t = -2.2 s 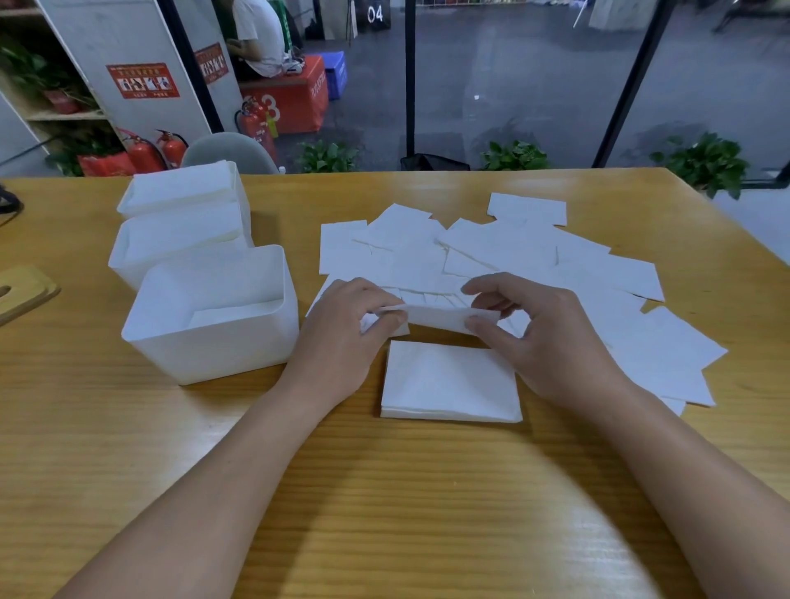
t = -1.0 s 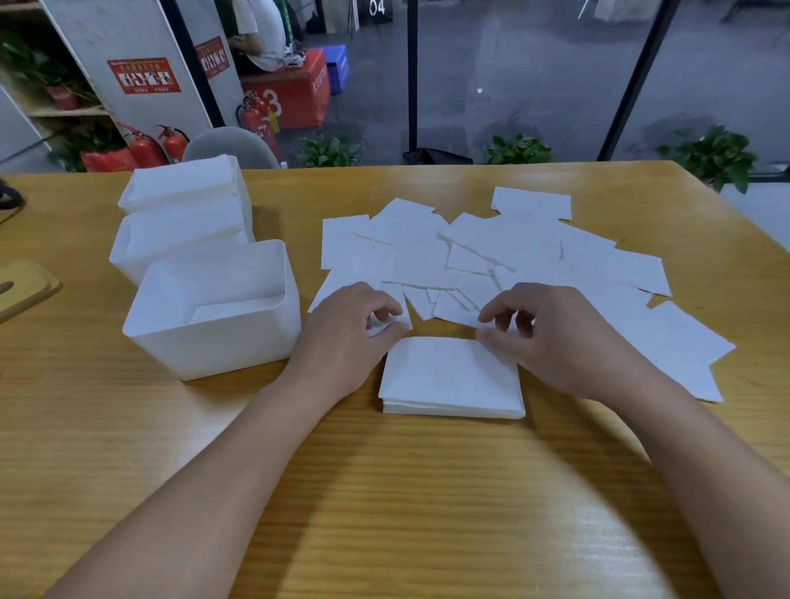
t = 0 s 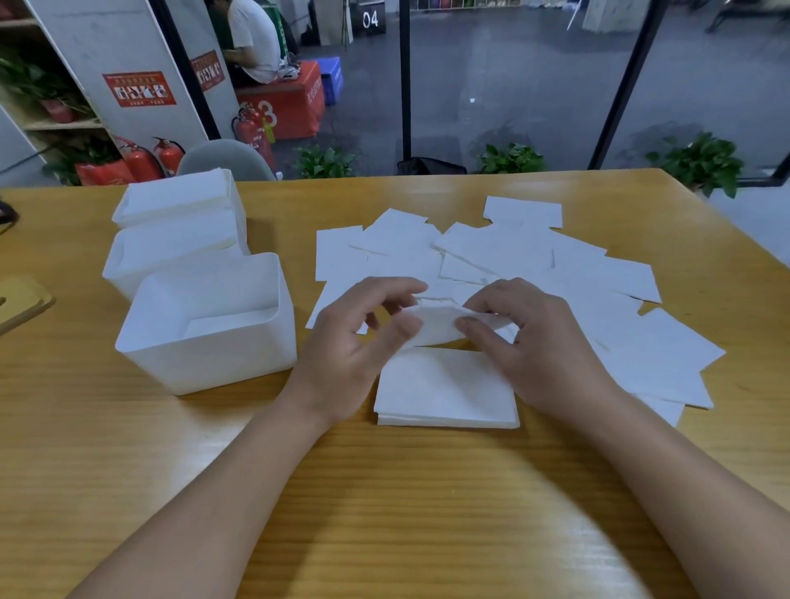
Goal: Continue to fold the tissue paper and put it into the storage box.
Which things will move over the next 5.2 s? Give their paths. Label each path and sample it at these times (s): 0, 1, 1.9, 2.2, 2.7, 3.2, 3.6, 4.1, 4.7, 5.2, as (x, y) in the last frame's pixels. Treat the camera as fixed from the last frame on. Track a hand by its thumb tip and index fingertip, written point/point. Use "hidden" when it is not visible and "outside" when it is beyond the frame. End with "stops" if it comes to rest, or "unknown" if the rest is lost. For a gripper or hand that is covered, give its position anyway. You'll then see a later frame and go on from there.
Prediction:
stack of folded white tissues: (446, 389) (446, 389) (446, 389) (446, 389) (446, 389) (446, 389) (446, 389) (453, 401) (416, 407) (407, 404)
white tissue sheet: (438, 324) (446, 382) (451, 381) (451, 381) (451, 381) hidden hidden hidden hidden hidden
white tissue sheet: (333, 296) (333, 296) (418, 306) (441, 318) (442, 305) (452, 376) (454, 381) hidden hidden hidden
left hand: (409, 307)/(420, 295) (414, 348)/(415, 317) (400, 312)/(405, 316) (406, 320)/(412, 311) (386, 289)/(388, 295) (415, 333)/(417, 317) (431, 355)/(425, 317) (441, 379)/(421, 312) (381, 395)/(377, 359) (378, 399)/(368, 358)
right hand: (463, 322)/(467, 323) (481, 364)/(472, 346) (467, 339)/(459, 275) (472, 328)/(467, 301) (466, 323)/(465, 293) (487, 358)/(471, 325) (473, 369)/(478, 338) (462, 407)/(482, 385) (438, 398)/(445, 358) (425, 383)/(446, 341)

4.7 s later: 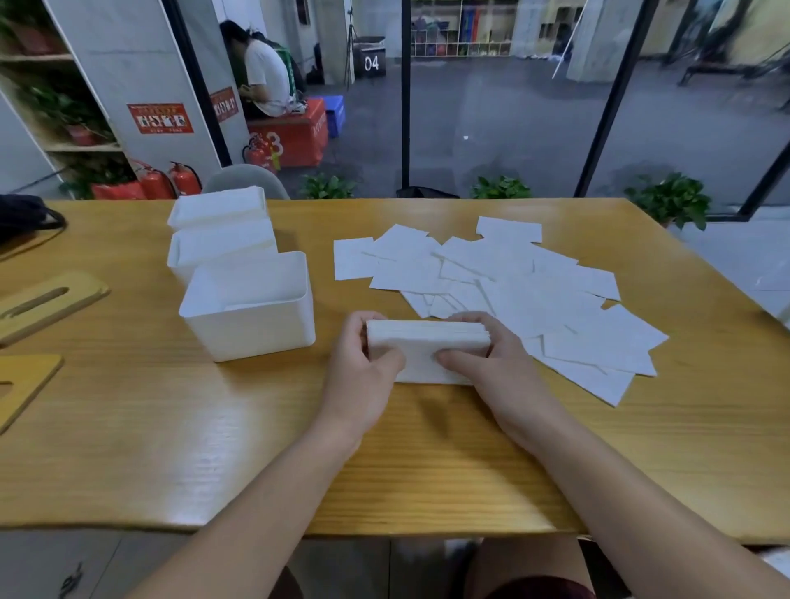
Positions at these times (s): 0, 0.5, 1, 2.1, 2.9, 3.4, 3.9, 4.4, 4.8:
stack of folded white tissues: (427, 350) (421, 347) (421, 354) (298, 349) (230, 290) (245, 299) (256, 301) (254, 305) (250, 304)
left hand: (397, 355)/(395, 326) (394, 358)/(388, 325) (381, 346)/(379, 324) (250, 354)/(260, 338) (202, 288)/(205, 281) (222, 299)/(226, 297) (211, 296)/(224, 298) (238, 307)/(218, 311) (234, 292)/(213, 302)
right hand: (441, 355)/(447, 325) (432, 342)/(447, 312) (450, 353)/(452, 337) (358, 346)/(358, 328) (269, 279)/(269, 258) (264, 290)/(266, 285) (274, 291)/(276, 279) (291, 288)/(292, 295) (261, 287)/(266, 264)

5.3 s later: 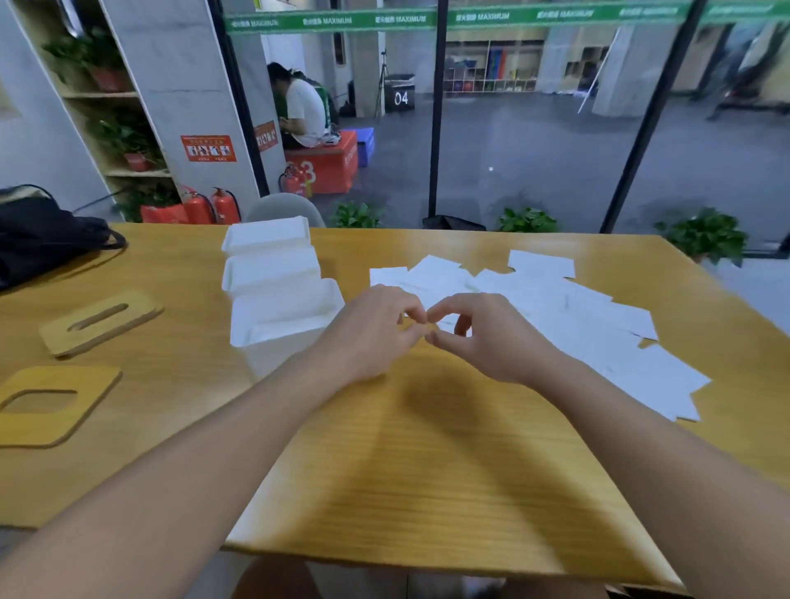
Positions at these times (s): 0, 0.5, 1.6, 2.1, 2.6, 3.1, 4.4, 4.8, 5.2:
white tissue sheet: hidden (484, 328) (449, 316) (454, 327) (462, 315) (456, 360) (456, 360) (456, 360) hidden
white tissue sheet: hidden hidden hidden hidden hidden (478, 321) (450, 306) (458, 333) (456, 354)
left hand: (426, 324)/(425, 326) (451, 343)/(454, 335) (427, 310)/(436, 308) (429, 326)/(435, 324) (440, 314)/(444, 318) (438, 362)/(432, 356) (423, 320)/(430, 327) (427, 340)/(435, 329) (426, 353)/(432, 333)
right hand: (430, 335)/(428, 324) (469, 338)/(474, 329) (476, 349)/(479, 357) (478, 332)/(475, 322) (482, 317)/(477, 311) (465, 349)/(462, 341) (463, 336)/(463, 322) (485, 338)/(487, 343) (479, 363)/(484, 360)

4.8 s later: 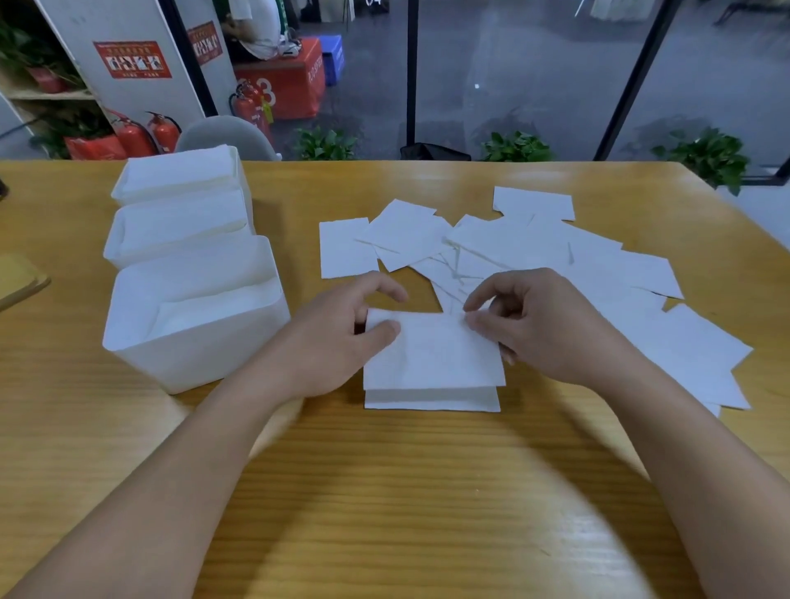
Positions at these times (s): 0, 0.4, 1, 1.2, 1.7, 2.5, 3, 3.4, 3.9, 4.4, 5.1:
white tissue sheet: (433, 351) (431, 376) (410, 382) (410, 382) (410, 382) (410, 382) (410, 382) hidden hidden hidden hidden
white tissue sheet: (347, 248) (347, 248) (347, 248) (344, 246) (350, 267) (417, 327) (421, 327) (414, 370) (412, 392) stops
white tissue sheet: hidden hidden (395, 228) (395, 228) (395, 228) (395, 228) (395, 228) (395, 228) (395, 228) (395, 228) (374, 263)
left hand: (395, 321)/(405, 306) (395, 335)/(403, 307) (369, 290)/(378, 278) (371, 292)/(379, 279) (355, 292)/(365, 300) (407, 307)/(395, 271) (386, 288)/(391, 301) (388, 318)/(394, 310) (392, 334)/(379, 332) (403, 348)/(394, 345) (383, 307)/(382, 313)
right hand: (474, 315)/(476, 322) (465, 345)/(472, 342) (438, 359)/(443, 351) (435, 355)/(442, 351) (435, 340)/(441, 341) (446, 321)/(440, 319) (463, 299)/(459, 288) (454, 342)/(456, 335) (450, 333)/(457, 329) (432, 339)/(439, 323) (464, 343)/(453, 344)

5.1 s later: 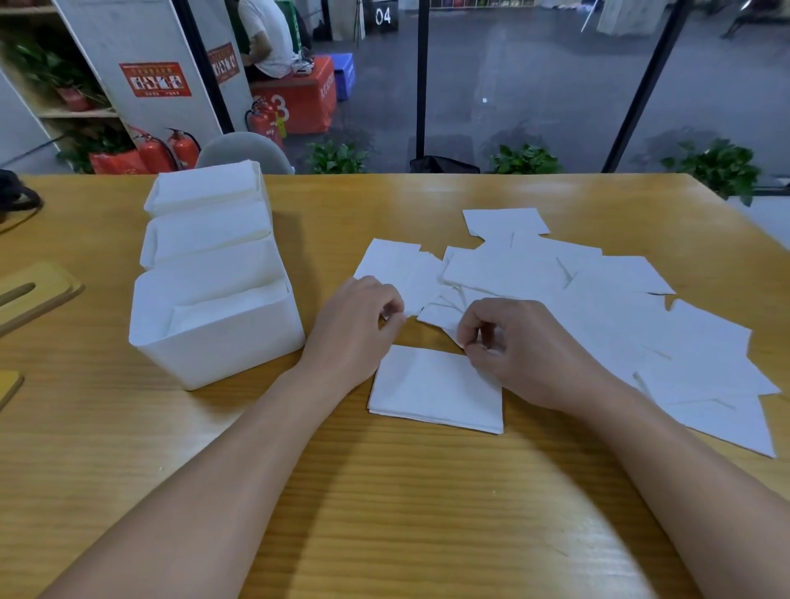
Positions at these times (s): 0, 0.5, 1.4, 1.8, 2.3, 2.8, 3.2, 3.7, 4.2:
white tissue sheet: (393, 272) (428, 298) (441, 341) (438, 387) (433, 391) (404, 399) stops
white tissue sheet: hidden (383, 277) (383, 277) (383, 277) (383, 277) (382, 285) (397, 295) (437, 327) (428, 336)
left hand: (400, 314)/(399, 320) (402, 317)/(404, 331) (400, 304)/(409, 311) (410, 340)/(408, 351) (405, 355)/(395, 349) (389, 310)/(386, 317) (391, 301)/(393, 312) (420, 339)/(420, 323) (373, 289)/(376, 299)
right hand: (479, 349)/(468, 349) (458, 334)/(448, 286) (467, 310)/(456, 312) (474, 365)/(475, 353) (456, 376)/(453, 365) (425, 377)/(424, 370) (428, 359)/(424, 321) (455, 319)/(455, 320) (474, 299)/(473, 311)

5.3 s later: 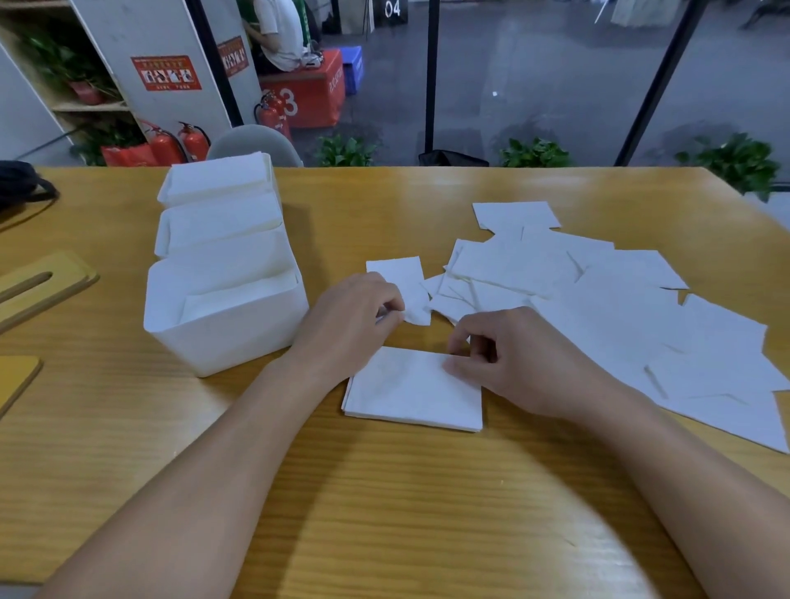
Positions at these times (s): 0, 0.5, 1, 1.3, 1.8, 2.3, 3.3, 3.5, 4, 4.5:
white tissue sheet: (402, 288) (425, 317) (422, 299) (432, 317) (417, 370) (412, 402) (461, 425) stops
white tissue sheet: hidden hidden hidden hidden hidden (457, 313) (457, 302) (452, 299) (434, 334) (447, 373)
left hand: (400, 310)/(399, 320) (431, 327)/(427, 336) (401, 307)/(396, 317) (401, 302)/(410, 308) (386, 320)/(385, 326) (375, 359)/(382, 350) (435, 307)/(435, 309) (422, 295)/(429, 295) (418, 311)/(421, 276) (411, 325)/(421, 310)
right hand: (449, 361)/(461, 360) (458, 332)/(451, 327) (472, 303)/(468, 311) (454, 326)/(458, 296) (466, 347)/(467, 338) (458, 365)/(463, 336) (486, 316)/(489, 334) (484, 311)/(485, 325) (461, 334)/(453, 312) (493, 349)/(483, 329)

